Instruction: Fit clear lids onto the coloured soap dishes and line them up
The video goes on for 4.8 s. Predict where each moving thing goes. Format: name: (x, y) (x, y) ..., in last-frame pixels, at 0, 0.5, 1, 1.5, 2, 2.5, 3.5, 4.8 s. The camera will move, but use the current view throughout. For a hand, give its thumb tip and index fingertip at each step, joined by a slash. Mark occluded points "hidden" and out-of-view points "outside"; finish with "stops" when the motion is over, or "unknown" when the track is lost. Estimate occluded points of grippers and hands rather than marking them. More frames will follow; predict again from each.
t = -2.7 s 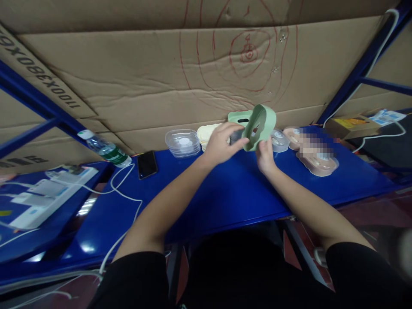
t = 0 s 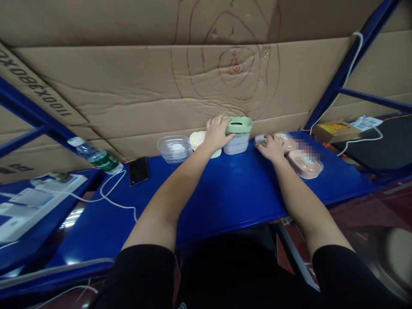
grey soap dish: (263, 145) (261, 151) (230, 180) (221, 177) (221, 178) (221, 178) (219, 177) (227, 166)
clear plastic lid: (263, 142) (261, 147) (230, 176) (220, 174) (215, 157) (200, 145) (171, 147) (171, 145)
left hand: (233, 135)/(231, 120) (232, 163)/(233, 151) (226, 194)/(219, 163) (220, 187)/(214, 161) (214, 173)/(210, 154) (187, 157)/(190, 154) (173, 151)/(162, 139) (220, 182)/(220, 164)
right hand: (257, 144)/(264, 138) (254, 155)/(261, 140) (243, 190)/(225, 170) (229, 189)/(216, 167) (233, 160)/(224, 151) (238, 151)/(234, 136) (224, 193)/(215, 164) (236, 155)/(220, 160)

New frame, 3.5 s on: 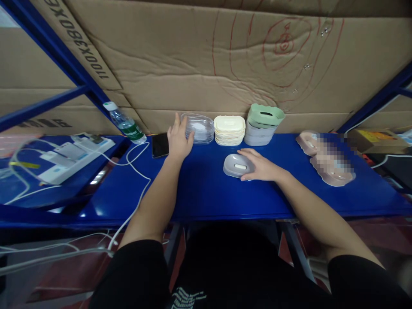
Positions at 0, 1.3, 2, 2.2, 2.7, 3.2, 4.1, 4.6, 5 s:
grey soap dish: (238, 166) (250, 156) (241, 141) (252, 139) (297, 110) (269, 109) stops
cream drain insert: hidden (242, 170) (242, 170) (242, 170) (242, 169) (242, 169) (242, 168) (229, 135) (223, 106)
left hand: (196, 131)/(187, 117) (239, 170)/(242, 152) (233, 156)/(226, 147) (236, 161)/(232, 139) (242, 181)/(243, 156) (239, 182)/(242, 157) (238, 180)/(236, 165) (228, 151)/(219, 137) (213, 105)/(204, 115)
right hand: (240, 182)/(235, 152) (264, 145)/(242, 148) (246, 159)/(257, 128) (254, 155)/(265, 131) (295, 131)/(308, 115) (273, 120)/(285, 103) (278, 118)/(293, 99) (280, 123)/(293, 108) (278, 124)/(290, 110)

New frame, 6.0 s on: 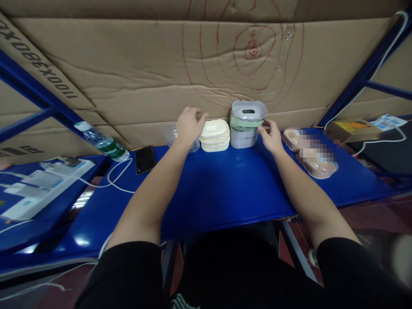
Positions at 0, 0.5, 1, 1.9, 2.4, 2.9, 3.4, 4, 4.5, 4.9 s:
pink soap dish: (295, 139) (299, 141) (291, 142) (228, 168) (228, 168) (229, 173) stops
clear plastic lid: (295, 136) (299, 138) (291, 139) (227, 163) (227, 164) (226, 161) (226, 149) (170, 129) (178, 132) (178, 131)
left hand: (206, 117)/(203, 114) (216, 138)/(219, 135) (222, 145)/(224, 146) (230, 182)/(223, 151) (228, 180)/(221, 153) (225, 173)/(217, 149) (220, 162)/(220, 155) (168, 136)/(165, 134) (179, 140)/(164, 126) (204, 153)/(202, 143)
right hand: (256, 126)/(261, 120) (279, 131)/(290, 126) (273, 140)/(283, 132) (233, 184)/(219, 158) (235, 181)/(224, 156) (229, 165)/(227, 153) (245, 134)/(235, 140) (229, 151)/(228, 143) (227, 164)/(225, 149) (232, 188)/(220, 161)

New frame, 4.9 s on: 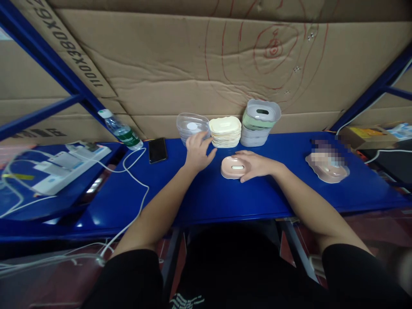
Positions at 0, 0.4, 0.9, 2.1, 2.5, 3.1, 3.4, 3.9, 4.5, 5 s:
pink soap dish: (236, 167) (236, 166) (235, 160) (246, 141) (317, 112) (295, 130) (285, 134) (283, 136) stops
cream drain insert: hidden hidden hidden (224, 140) (225, 121) stops
left hand: (215, 149)/(213, 138) (222, 153)/(221, 136) (227, 172)/(226, 145) (226, 155)/(219, 134) (228, 131)/(225, 117) (230, 129)/(229, 122) (231, 131)/(230, 122) (236, 136)/(236, 129) (233, 134)/(233, 124) (242, 166)/(246, 158)
right hand: (240, 184)/(229, 157) (240, 182)/(229, 157) (237, 173)/(231, 154) (254, 140)/(236, 134) (320, 117)/(304, 109) (305, 127)/(293, 125) (288, 132)/(286, 130) (287, 133)/(288, 132) (285, 132)/(293, 125) (267, 131)/(271, 118)

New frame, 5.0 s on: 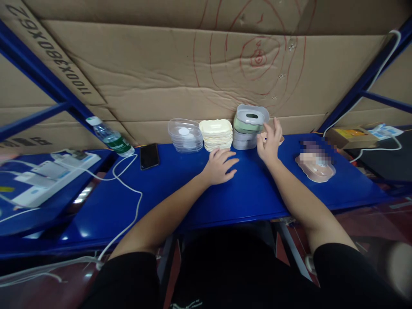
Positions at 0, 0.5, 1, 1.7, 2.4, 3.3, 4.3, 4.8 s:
pink soap dish: (316, 168) (316, 168) (316, 168) (250, 168) (237, 167) stops
clear plastic lid: (317, 164) (317, 164) (317, 164) (250, 163) (236, 158) (205, 126) (181, 129) (182, 129)
left hand: (234, 169)/(238, 162) (237, 175)/(241, 168) (238, 176)/(242, 169) (240, 182)/(240, 156) (236, 181)/(229, 145) (208, 141)/(199, 137) (185, 137)/(171, 124) (185, 136)/(168, 124)
right hand: (257, 135)/(260, 122) (248, 141)/(261, 118) (289, 137)/(302, 125) (253, 177)/(251, 156) (246, 162)/(245, 150) (251, 152)/(248, 138) (241, 160)/(240, 149) (239, 182)/(234, 157)

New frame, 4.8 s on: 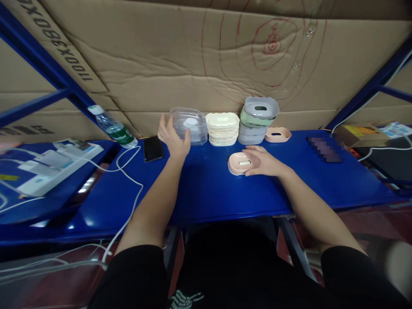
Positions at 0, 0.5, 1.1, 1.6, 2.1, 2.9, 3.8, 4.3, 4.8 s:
pink soap dish: (243, 163) (243, 161) (236, 149) (235, 151) (262, 141) (299, 128) (281, 131) stops
cream drain insert: hidden hidden hidden hidden (225, 139) (226, 113) (222, 117) stops
left hand: (190, 128)/(172, 115) (226, 155)/(222, 140) (240, 166)/(227, 132) (242, 169)/(245, 146) (237, 157)/(223, 120) (233, 127)/(226, 109) (225, 157)/(228, 148) (226, 165)/(228, 158) (226, 165)/(224, 156)
right hand: (244, 177)/(240, 151) (243, 173)/(239, 152) (243, 164)/(239, 144) (243, 166)/(234, 151) unknown

